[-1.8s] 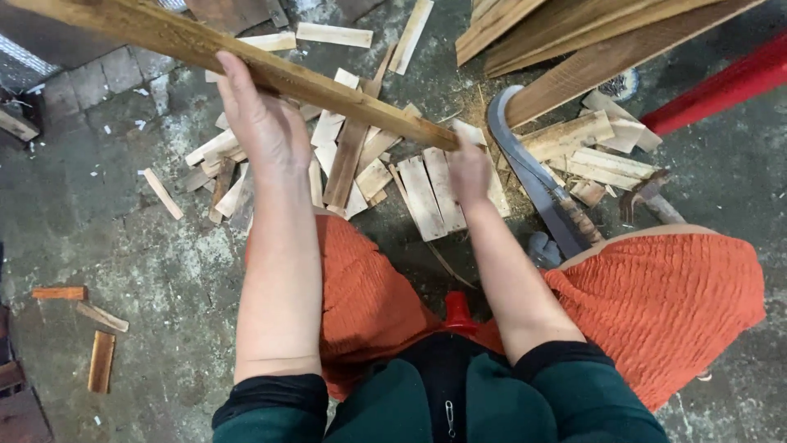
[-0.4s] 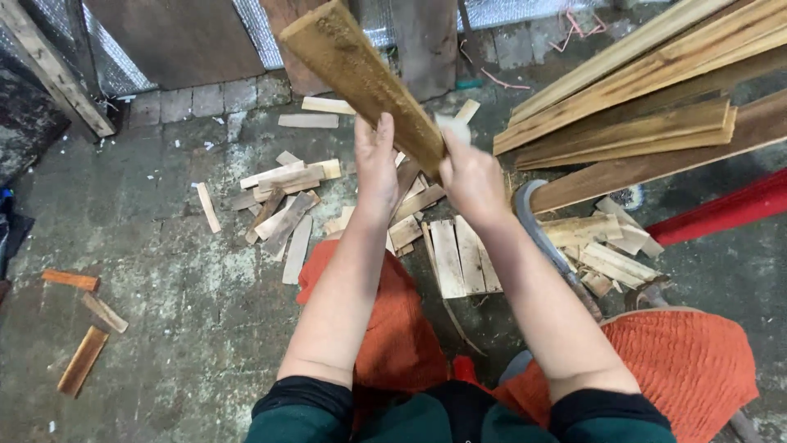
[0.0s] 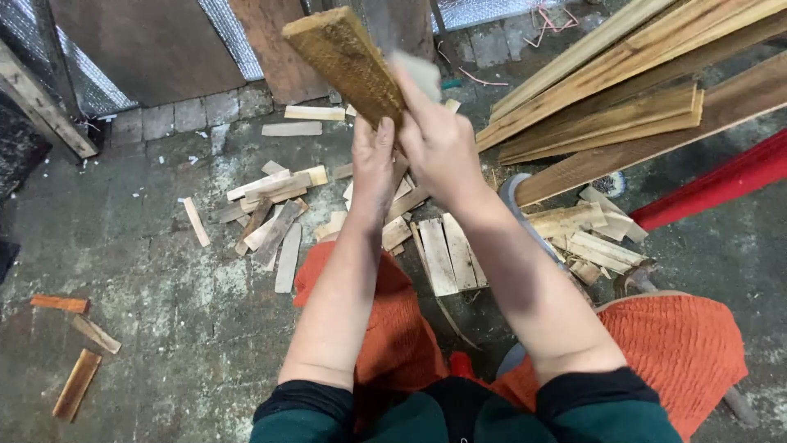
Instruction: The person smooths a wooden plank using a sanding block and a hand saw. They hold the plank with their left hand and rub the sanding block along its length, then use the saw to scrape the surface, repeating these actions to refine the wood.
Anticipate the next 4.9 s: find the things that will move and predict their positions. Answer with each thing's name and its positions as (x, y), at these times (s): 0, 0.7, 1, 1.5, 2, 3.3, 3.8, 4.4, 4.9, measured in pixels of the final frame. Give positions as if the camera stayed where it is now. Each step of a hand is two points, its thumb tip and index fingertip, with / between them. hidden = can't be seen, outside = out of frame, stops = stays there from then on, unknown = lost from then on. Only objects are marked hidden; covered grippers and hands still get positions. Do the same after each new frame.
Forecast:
long yellow-brown wooden plank: (357, 71) (343, 71) (364, 101) (357, 106) (339, 110) (349, 134) (367, 119) (467, 132) (508, 161)
small piece of sandpaper: (418, 78) (384, 36) (434, 139) (435, 134) (386, 118) (480, 200) (483, 203) (499, 168) (472, 191)
left hand: (387, 118)/(373, 91) (388, 143)/(400, 97) (328, 156)/(380, 83) (323, 151)/(372, 87) (323, 140)/(356, 91) (291, 132)/(282, 96) (324, 122)/(348, 80) (466, 158)/(453, 130) (466, 194)/(463, 194)
right hand: (408, 120)/(398, 74) (363, 85)/(362, 38) (424, 163)/(420, 136) (424, 158)/(419, 135) (417, 167)/(416, 145) (468, 209)/(461, 194) (482, 211)/(473, 207) (497, 183)/(489, 167) (489, 170)/(484, 171)

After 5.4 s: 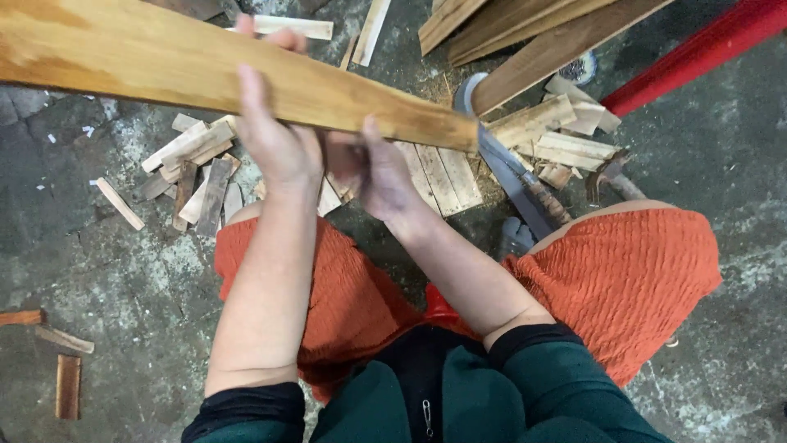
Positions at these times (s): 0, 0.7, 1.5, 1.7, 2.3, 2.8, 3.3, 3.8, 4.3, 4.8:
long yellow-brown wooden plank: (234, 76) (224, 69) (233, 93) (239, 103) (247, 111) (253, 109) (260, 109) stops
small piece of sandpaper: (346, 160) (373, 122) (419, 147) (438, 173) (425, 171) (417, 174) (418, 176) stops
left hand: (245, 69)/(244, 24) (243, 61)/(252, 36) (202, 64)/(213, 63) (188, 68)/(204, 67) (225, 66)/(175, 115) (233, 75)/(176, 104) (233, 74)/(179, 97) (231, 74)/(175, 97) (232, 73)/(175, 92) (225, 76)/(173, 102)
right hand: (359, 128)/(353, 144) (386, 136)/(375, 116) (412, 151)/(411, 150) (451, 170)/(451, 146) (419, 176)/(421, 178) (417, 156)/(418, 158) (418, 159)/(420, 158) (449, 167)/(446, 174) (427, 153)/(418, 159) (432, 164)/(426, 168)

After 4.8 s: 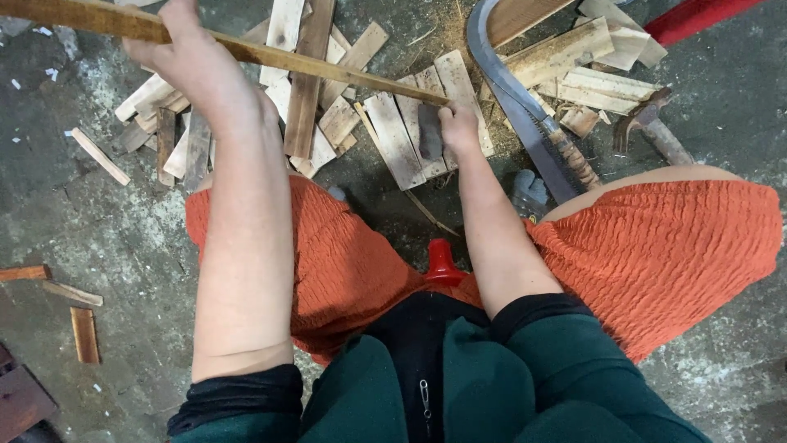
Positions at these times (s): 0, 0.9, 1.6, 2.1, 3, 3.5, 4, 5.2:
long yellow-brown wooden plank: (231, 48) (234, 48) (242, 46) (243, 47) (244, 43) (234, 39) (218, 15) outside
small piece of sandpaper: (429, 130) (427, 124) (424, 128) (426, 133) (429, 132) (451, 142) (449, 76) (377, 59)
left hand: (176, 8)/(122, 44) (162, 4)/(120, 40) outside/(120, 29) outside/(123, 15) outside/(123, 15) (176, 2)/outside (226, 1)/outside (27, 19)/outside
right hand: (442, 111)/(435, 116) (437, 98)/(435, 101) (431, 101)/(425, 101) (454, 99)/(445, 109) (450, 111)/(454, 127) (472, 130)/(469, 131) (457, 92)/(464, 86) (384, 82)/(371, 71)

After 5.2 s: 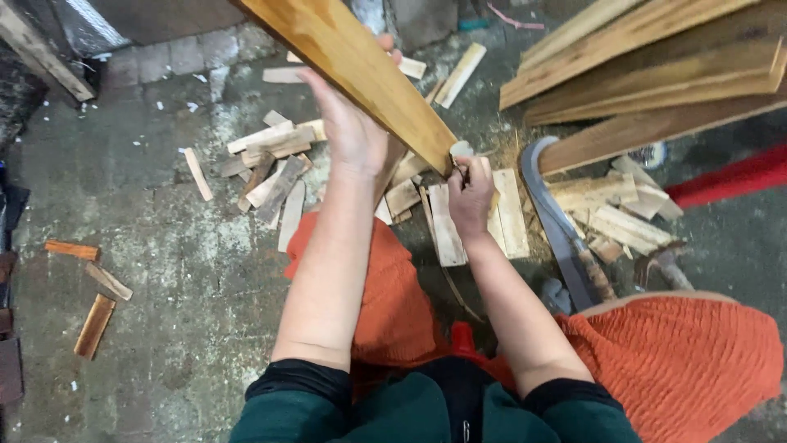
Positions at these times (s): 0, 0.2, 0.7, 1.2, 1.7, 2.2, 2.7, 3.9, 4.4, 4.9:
long yellow-brown wooden plank: (363, 74) (352, 45) (324, 9) (372, 66) (389, 86) (415, 105) (400, 110) (407, 121) (378, 102) (347, 97)
small piece of sandpaper: (461, 154) (430, 101) outside (481, 149) (443, 134) (447, 140) (491, 184) (453, 151) (443, 153) (477, 174)
left hand: (299, 74)/(364, 33) (315, 72)/(384, 28) (336, 87)/(391, 50) (327, 84)/(375, 34) (322, 91)/(382, 40) (333, 105)/(390, 54) (319, 96)/(354, 49) (326, 79)/(342, 56) (299, 88)/(321, 49) (276, 90)/(294, 54)
right hand: (461, 171)/(455, 160) (430, 122)/(425, 119) (347, 7)/outside (479, 160)/(481, 146) (432, 152)/(436, 127) (437, 156)/(436, 138) (492, 191)/(490, 181) (480, 161)/(454, 151) (441, 167)/(439, 152) (476, 178)/(465, 183)

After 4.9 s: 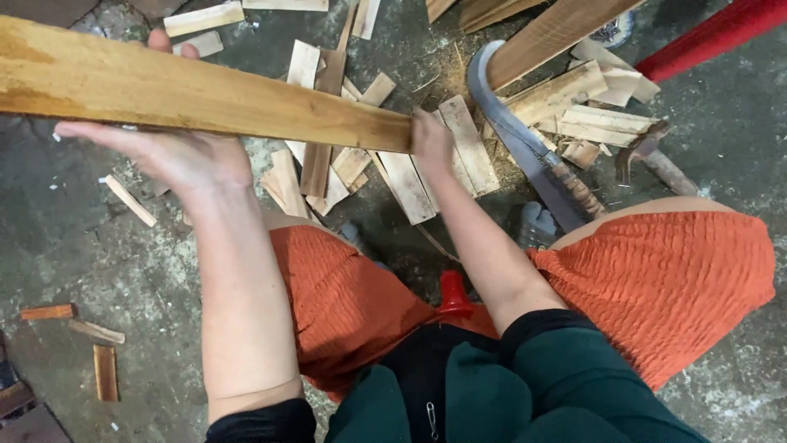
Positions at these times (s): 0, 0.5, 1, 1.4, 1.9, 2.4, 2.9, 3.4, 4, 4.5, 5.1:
long yellow-brown wooden plank: (197, 96) (171, 88) (146, 79) (157, 70) (203, 78) (229, 75) outside (471, 102) (296, 91) (192, 108) (192, 94)
small piece of sandpaper: (418, 116) (420, 106) (307, 48) (396, 86) (400, 114) (449, 148) (408, 113) (373, 171) (364, 160) (435, 97) (346, 110)
left hand: (68, 137)/(103, 59) (68, 137)/(141, 37) (71, 127)/(143, 25) (92, 120)/(167, 23) (97, 126)/(158, 23) (202, 115)/(227, 31) (381, 109)/(365, 76) (395, 112)/(384, 71) (256, 98)/(242, 32) (120, 99)/(151, 40) (197, 86)/(211, 45)
right hand: (418, 121)/(408, 131) (411, 105)/(408, 99) (315, 80)/(294, 60) (405, 105)/(396, 85) (395, 120)/(386, 131) (452, 150)/(443, 154) (420, 111)/(417, 86) (370, 117)/(378, 102) (387, 113)/(344, 117) (422, 116)/(447, 52) (366, 146)/(346, 132)

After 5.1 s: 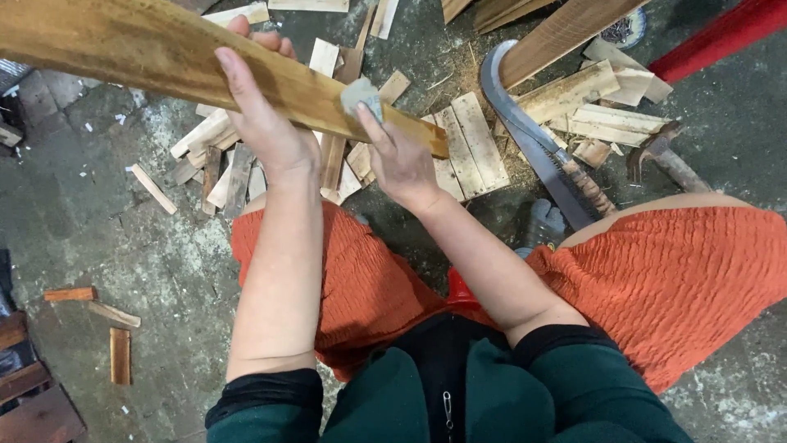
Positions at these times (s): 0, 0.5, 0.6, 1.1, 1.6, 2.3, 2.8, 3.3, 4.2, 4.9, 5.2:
long yellow-brown wooden plank: (221, 69) (196, 69) (205, 71) (221, 81) (234, 90) (244, 89) (257, 99) (233, 105) (251, 168) (268, 163) (272, 174)
small piece of sandpaper: (362, 98) (400, 112) (376, 106) (408, 106) (429, 128) (407, 107) (462, 157) stops
hooked machete with wrapped handle: (547, 145) (547, 145) (547, 145) (547, 145) (547, 145) (547, 145) (547, 145) (551, 145) (451, 200) (458, 196) (468, 203)
left hand: (226, 59)/(240, 26) (214, 56)/(230, 29) (222, 56)/(231, 31) (234, 61)/(227, 37) (218, 65)/(208, 41) (241, 64)/(226, 39) (220, 69)/(215, 43) (218, 76)/(213, 60) (210, 172)/(208, 145) (229, 168)/(227, 135) (242, 174)/(235, 145)
right hand: (379, 135)/(360, 118) (412, 143)/(393, 114) (394, 141)/(373, 115) (415, 141)/(399, 115) (439, 148)/(430, 119) (420, 153)/(404, 115) (487, 168)/(496, 162) (557, 166)/(574, 141) (467, 217)/(488, 210) (468, 212)/(492, 205) (480, 213)/(503, 211)

